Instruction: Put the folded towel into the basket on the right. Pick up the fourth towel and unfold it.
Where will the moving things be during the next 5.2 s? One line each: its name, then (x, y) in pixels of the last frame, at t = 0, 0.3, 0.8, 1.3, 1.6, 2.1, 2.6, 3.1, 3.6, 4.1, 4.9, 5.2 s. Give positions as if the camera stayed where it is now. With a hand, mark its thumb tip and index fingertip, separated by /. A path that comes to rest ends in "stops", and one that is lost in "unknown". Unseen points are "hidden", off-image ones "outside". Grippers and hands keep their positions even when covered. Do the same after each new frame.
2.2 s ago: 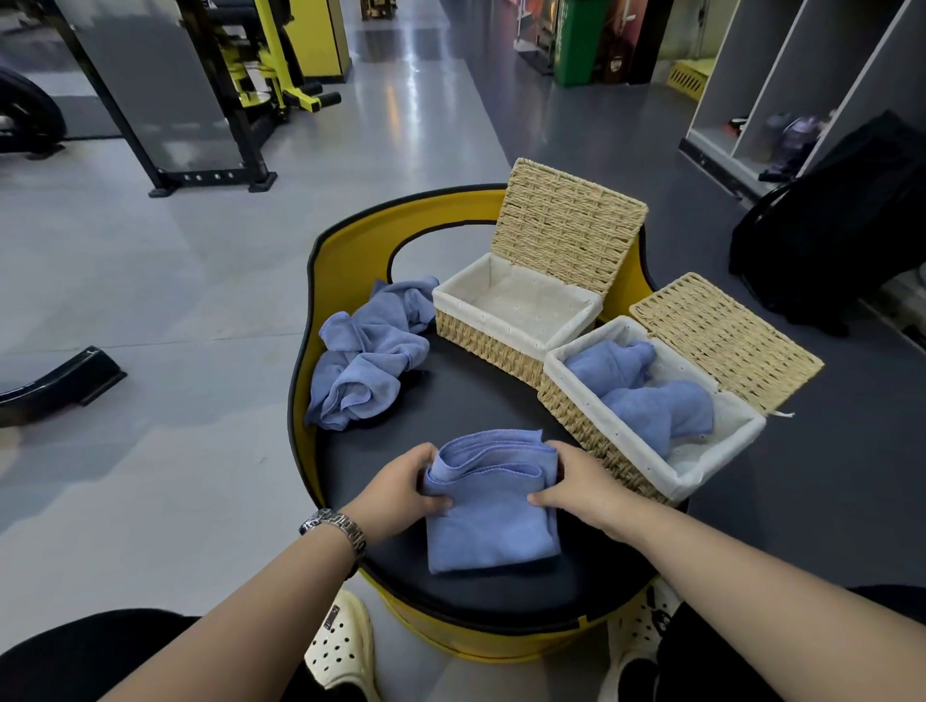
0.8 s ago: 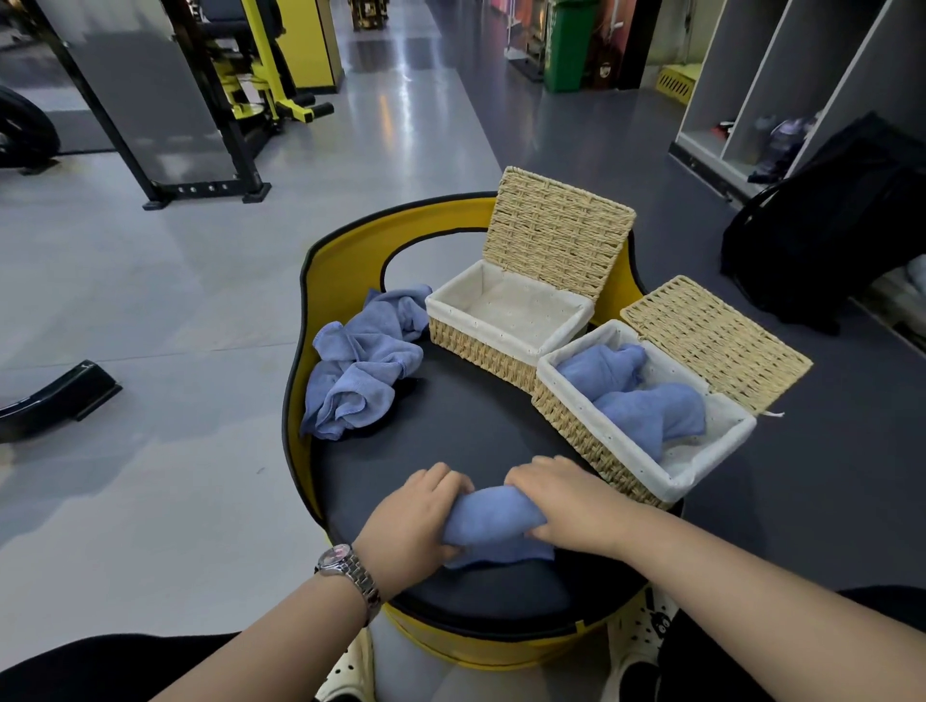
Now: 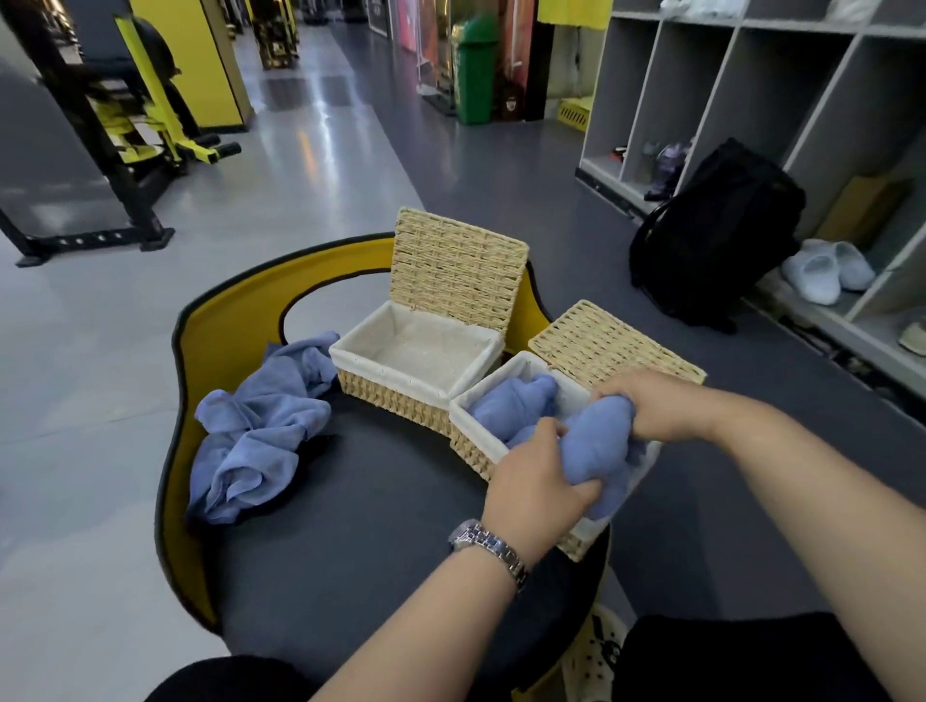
blue towel: (599, 446) (602, 456) (595, 459) (597, 464) (594, 467) (588, 486) (571, 474) stops
blue towel: (250, 452) (250, 452) (250, 452) (250, 452) (250, 452) (250, 452) (250, 452) (258, 432) (331, 514) (344, 509) (350, 461) (333, 445)
left hand: (599, 473)/(574, 438) (597, 460)/(577, 444) (589, 471)/(558, 442) (579, 466)/(561, 455) (567, 470)/(545, 477) (560, 468)/(551, 477) (327, 450)/(333, 454) (269, 485)/(285, 478) (290, 587)/(324, 556) (306, 540)/(272, 491) (305, 487)/(290, 464) (251, 425)/(241, 393)
right hand: (630, 438)/(609, 431) (634, 459)/(627, 456) (607, 455)/(596, 453) (619, 446)/(591, 449) (613, 442)/(598, 451) (587, 475)/(565, 471) (418, 446)/(414, 460) (363, 467)/(353, 467) (393, 495)/(379, 488) (408, 426)/(390, 427) (418, 434)/(403, 420) (417, 380)/(389, 377)

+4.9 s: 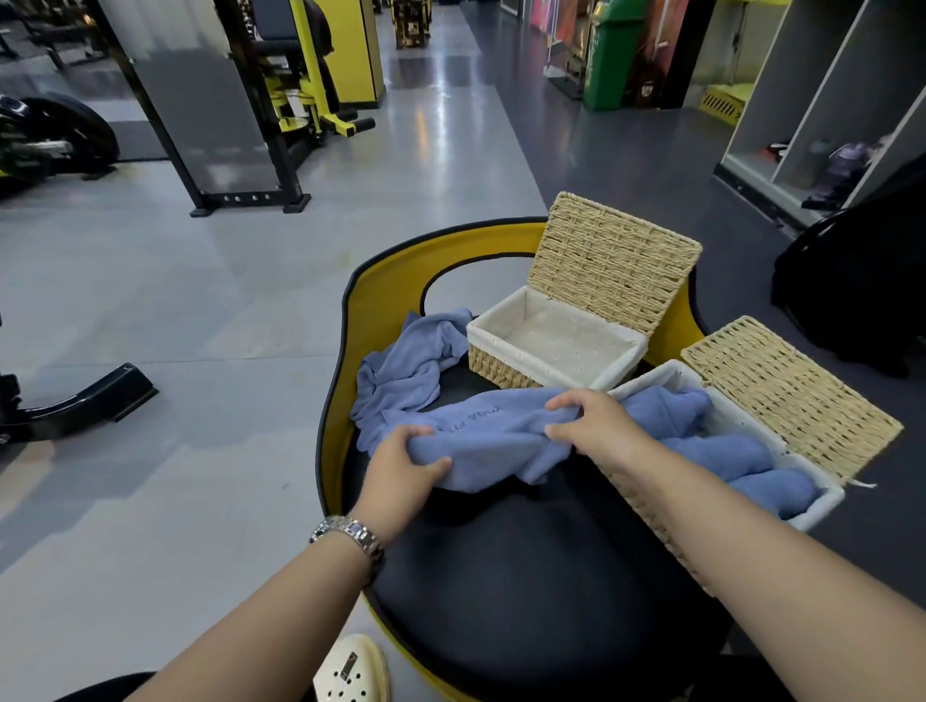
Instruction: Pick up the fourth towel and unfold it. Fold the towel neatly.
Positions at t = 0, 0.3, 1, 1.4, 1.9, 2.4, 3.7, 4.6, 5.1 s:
blue towel: (485, 439) (476, 420) (501, 425) (510, 425) (533, 413) (528, 409) (520, 381) (493, 480) (496, 516)
left hand: (448, 455)/(436, 430) (414, 388)/(407, 356) (431, 340)/(421, 318) (391, 333)/(401, 306) (404, 332)/(408, 284) (385, 321)/(393, 300) (337, 294)/(336, 306) (381, 393)/(375, 394) (377, 483)/(384, 479)
right hand: (559, 426)/(545, 409) (574, 372)/(549, 365) (608, 309)/(613, 310) (640, 348)/(644, 334) (700, 338)/(685, 295) (698, 299)/(694, 275) (707, 288)/(712, 290) (605, 383)/(607, 385) (623, 447)/(608, 452)

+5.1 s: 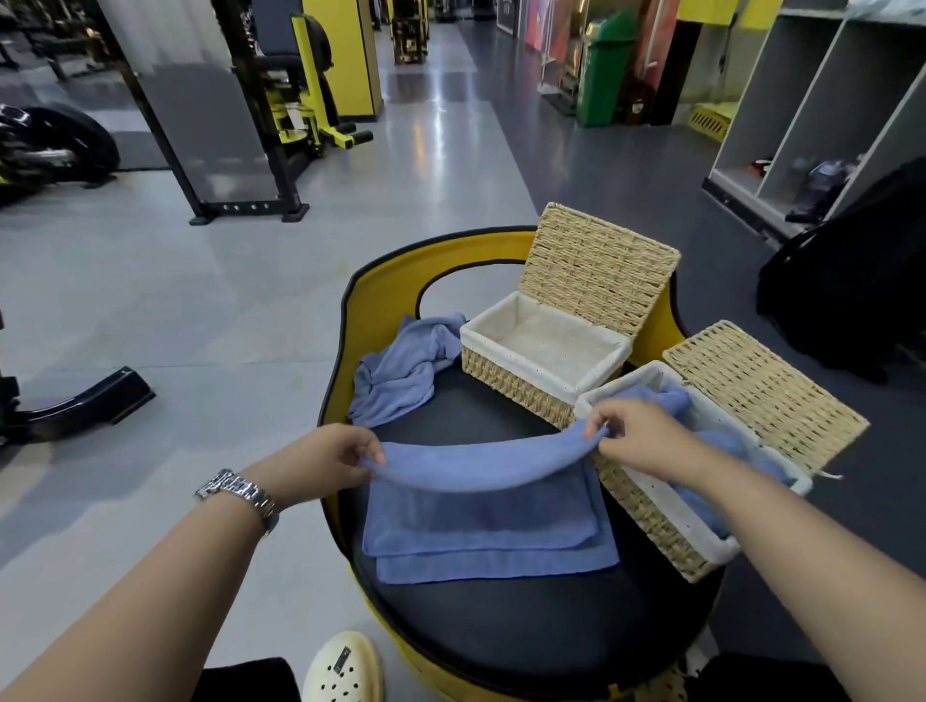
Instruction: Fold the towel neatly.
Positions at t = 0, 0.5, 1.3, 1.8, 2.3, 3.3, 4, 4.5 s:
blue towel: (486, 507) (491, 514) (489, 539) (482, 533) (480, 534) (485, 543) (540, 545) (532, 542)
left hand: (373, 474)/(380, 470) (382, 573)/(391, 563) (422, 543)/(464, 530) (452, 588)/(499, 566) (474, 594)/(497, 569) (465, 460)/(449, 458) (515, 550)/(532, 502) (498, 497)/(486, 448)
right hand: (605, 441)/(591, 445) (620, 540)/(601, 545) (590, 490)/(571, 485) (581, 472)/(574, 478) (555, 539)/(549, 502) (484, 470)/(487, 486) (554, 486)/(561, 481) (560, 510)/(571, 474)

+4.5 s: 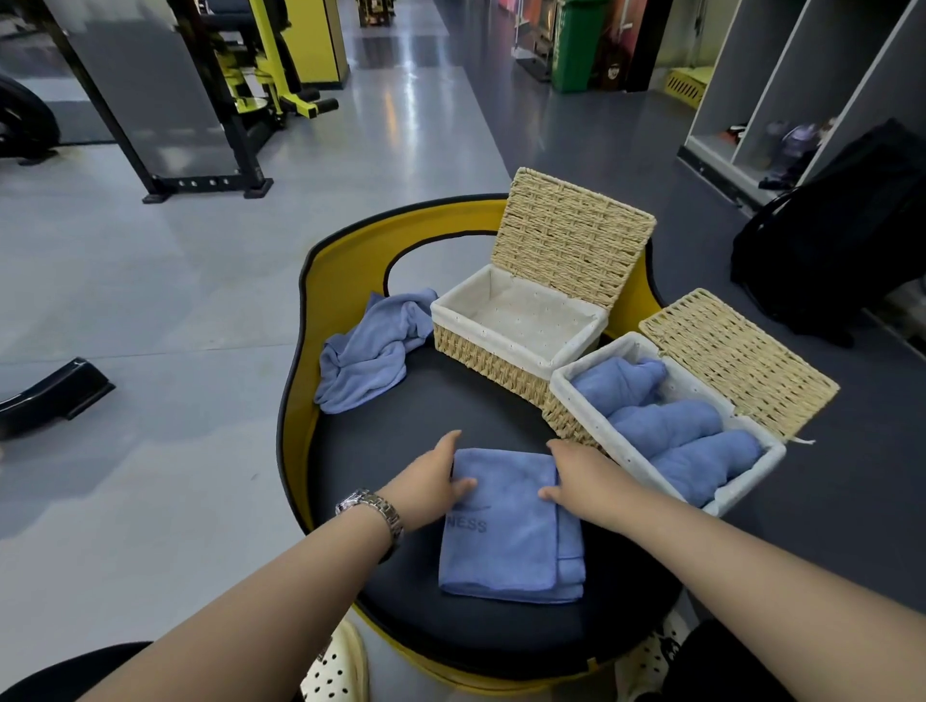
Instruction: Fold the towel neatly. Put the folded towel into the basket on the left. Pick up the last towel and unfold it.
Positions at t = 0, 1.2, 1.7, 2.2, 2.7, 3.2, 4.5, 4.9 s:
blue towel: (509, 521) (491, 542) (488, 558) (490, 517) (524, 313) (546, 320) (551, 331) (551, 331)
blue towel: (370, 350) (370, 350) (370, 350) (370, 350) (370, 350) (370, 350) (370, 350) (395, 326)
left hand: (473, 478)/(460, 428) (422, 521)/(446, 533) (460, 599)/(458, 521) (464, 539)/(476, 487) (518, 338)/(515, 298) (540, 337)/(528, 311) (501, 321)/(503, 323) (382, 355)/(370, 322)
right hand: (537, 487)/(548, 451) (555, 536)/(535, 543) (514, 568)/(490, 487) (511, 527)/(504, 503) (541, 322)/(537, 315) (556, 321)/(547, 316) (556, 315)/(543, 324) (453, 372)/(443, 378)

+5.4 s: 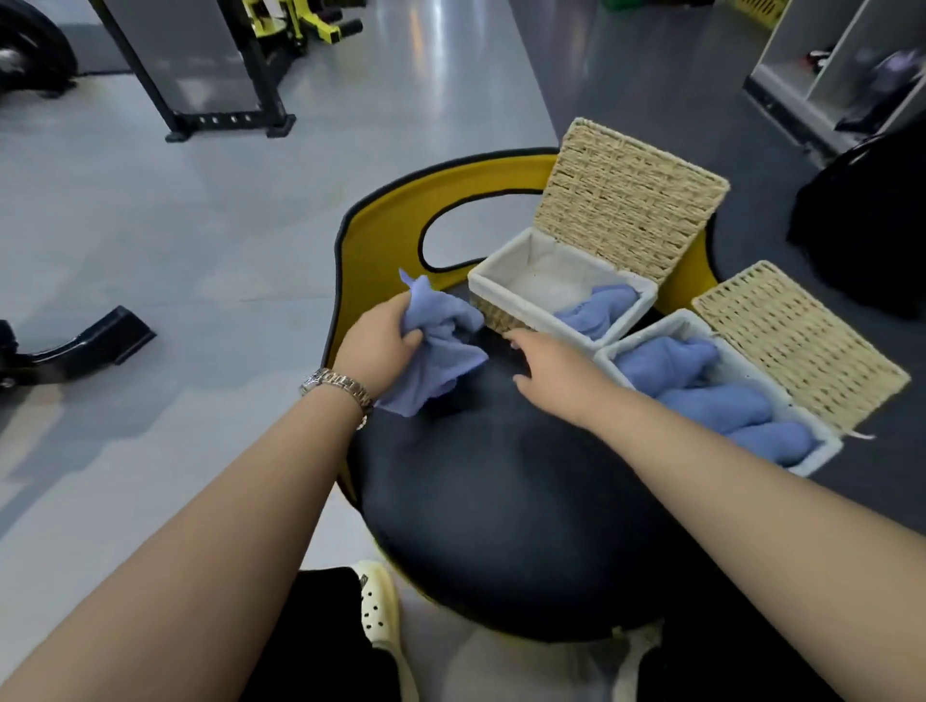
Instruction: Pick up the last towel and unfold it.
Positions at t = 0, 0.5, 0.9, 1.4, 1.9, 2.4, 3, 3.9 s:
blue towel: (434, 344) (509, 478) (484, 452) (507, 432) (506, 444) (527, 414) (553, 407) (550, 430)
left hand: (412, 329)/(421, 316) (459, 427)/(470, 408) (373, 380)/(392, 373) (443, 357)/(443, 378) (390, 321)/(394, 330) (379, 331)/(365, 276) (359, 343)/(360, 297) (331, 316)/(318, 289)
right hand: (513, 373)/(510, 336) (563, 393)/(566, 410) (654, 331)/(651, 343) (666, 293)/(601, 323) (611, 365)/(592, 333) (674, 310)/(684, 269) (743, 296)/(765, 241) (779, 284)/(807, 235)

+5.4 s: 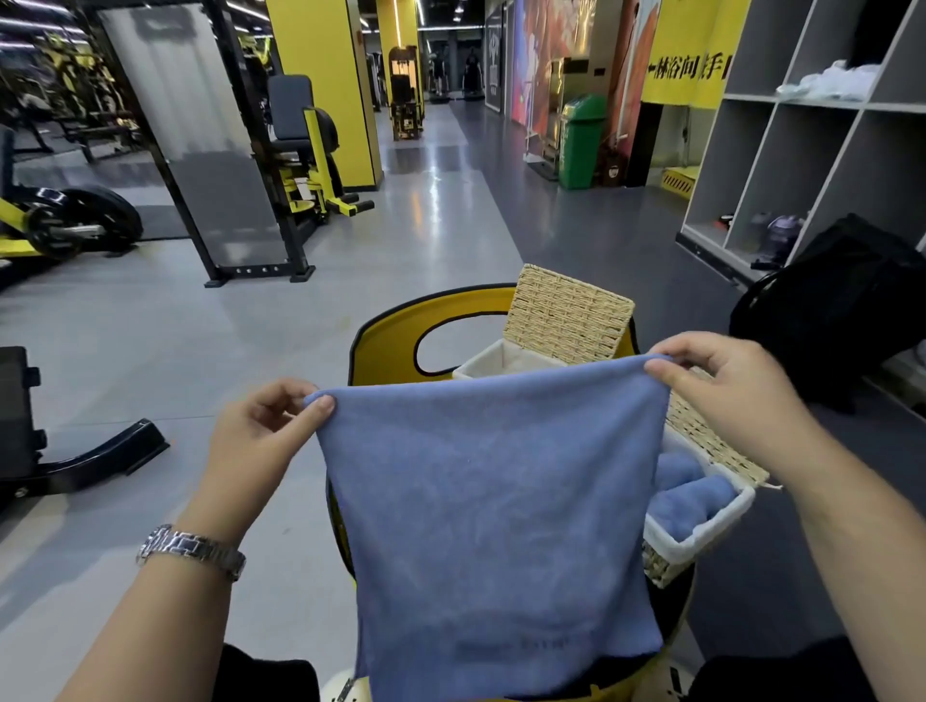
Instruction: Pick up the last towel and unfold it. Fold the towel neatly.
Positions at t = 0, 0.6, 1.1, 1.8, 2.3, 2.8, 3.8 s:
blue towel: (495, 521) (478, 490) (482, 519) (475, 532) (475, 542) (472, 536) (472, 534)
left hand: (334, 399)/(327, 410) (368, 430)/(368, 429) (358, 547)/(374, 546) (440, 592)/(463, 571) (431, 599)/(455, 580) stops
right hand: (647, 365)/(643, 366) (582, 408)/(572, 408) (596, 514)/(582, 515) (555, 607)/(557, 603) (567, 526)/(567, 527) (578, 497)/(576, 502) (554, 596)/(558, 580)

